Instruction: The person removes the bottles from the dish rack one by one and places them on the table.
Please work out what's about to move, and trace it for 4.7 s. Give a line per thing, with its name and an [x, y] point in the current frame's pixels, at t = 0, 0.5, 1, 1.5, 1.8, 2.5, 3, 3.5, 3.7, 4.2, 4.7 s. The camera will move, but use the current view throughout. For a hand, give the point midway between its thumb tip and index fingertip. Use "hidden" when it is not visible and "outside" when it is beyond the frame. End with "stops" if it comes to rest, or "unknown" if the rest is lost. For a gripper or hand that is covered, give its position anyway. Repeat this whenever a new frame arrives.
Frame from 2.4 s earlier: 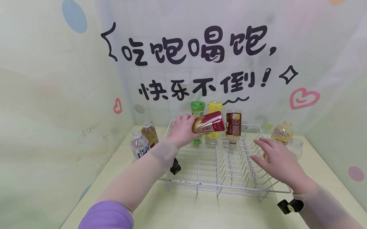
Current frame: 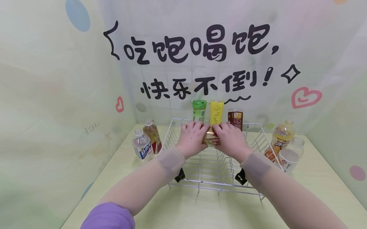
red and gold labeled bottle: [211, 136] [211, 137] [221, 136] [234, 134] [243, 132] [275, 125] [305, 124] [322, 142] [326, 149] [327, 157] [315, 155]
left hand: [204, 136] [202, 136] [189, 141] [170, 153] [162, 161] [163, 165] stops
right hand: [209, 137] [212, 138] [224, 138] [236, 137] [244, 136] [270, 130] [295, 129] [312, 144] [315, 151] [317, 157] [308, 157]

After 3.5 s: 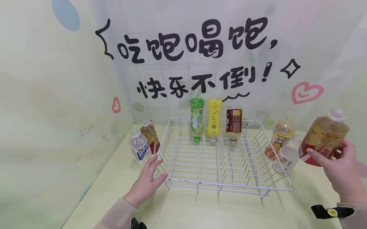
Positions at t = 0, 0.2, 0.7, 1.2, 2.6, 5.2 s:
red and gold labeled bottle: [324, 139] [328, 147] [329, 154] [317, 152] [313, 155] [310, 154]
right hand: [313, 142] [317, 149] [319, 155] [309, 154] [306, 157] [360, 123]

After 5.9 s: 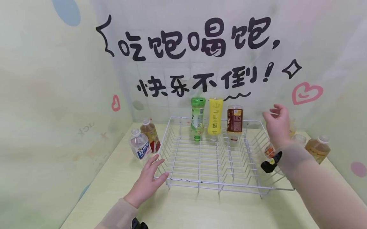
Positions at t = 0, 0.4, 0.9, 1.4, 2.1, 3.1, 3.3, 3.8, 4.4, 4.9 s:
dark brown labeled bottle: [235, 122] [235, 122] [234, 122] [235, 121] [235, 120] [239, 113] [240, 113] [235, 112] [213, 124] [207, 127]
left hand: [162, 166] [161, 166] [162, 167] [162, 166] [163, 166] [162, 165] [164, 161] [184, 137] [200, 127] [200, 126]
right hand: [265, 106] [241, 113] [234, 118] [232, 121] [230, 121] [234, 114] [236, 113] [232, 115] [211, 124] [205, 127]

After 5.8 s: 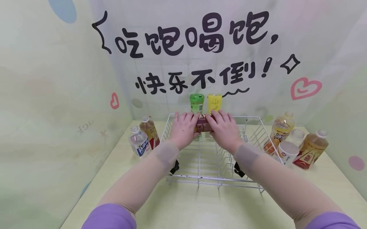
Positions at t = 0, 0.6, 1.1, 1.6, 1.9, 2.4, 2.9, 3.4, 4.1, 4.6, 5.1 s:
dark brown labeled bottle: [204, 123] [197, 122] [190, 119] [184, 119] [177, 118] [163, 119] [134, 127] [111, 135] [112, 148] [118, 148] [119, 149]
left hand: [195, 123] [186, 123] [178, 122] [173, 122] [168, 122] [157, 125] [129, 133] [109, 140] [109, 150] [115, 151] [116, 152]
right hand: [203, 124] [209, 124] [221, 125] [233, 133] [242, 141] [257, 157] [263, 169] stops

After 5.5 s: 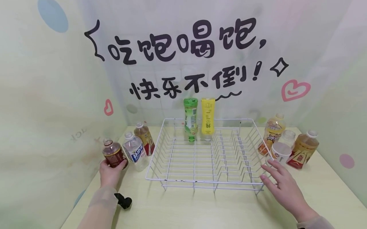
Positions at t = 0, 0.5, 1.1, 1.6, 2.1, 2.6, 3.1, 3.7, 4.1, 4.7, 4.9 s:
left hand: [112, 159] [111, 159] [93, 164] [92, 153] [146, 128] [171, 119] [180, 118] [183, 121] [184, 120] [187, 122] [187, 121]

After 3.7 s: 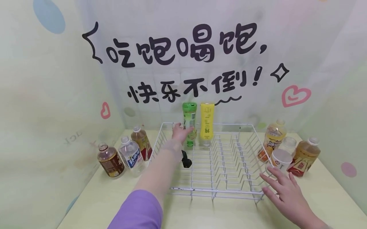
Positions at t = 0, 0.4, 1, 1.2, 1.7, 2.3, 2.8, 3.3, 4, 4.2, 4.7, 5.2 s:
green labeled bottle: [190, 123] [190, 124] [189, 123] [188, 123] [185, 120] [190, 116] [195, 119] [197, 125] [199, 131] [198, 133] [198, 135] [198, 136]
left hand: [181, 125] [183, 124] [186, 126] [186, 126] [183, 124] [185, 122] [187, 127] [185, 128] [188, 131] [189, 132] [193, 134] [193, 134]
right hand: [255, 182] [255, 182] [256, 181] [256, 181] [256, 181] [256, 180] [255, 177] [244, 157] [208, 133] [201, 132] [198, 135] [199, 135]

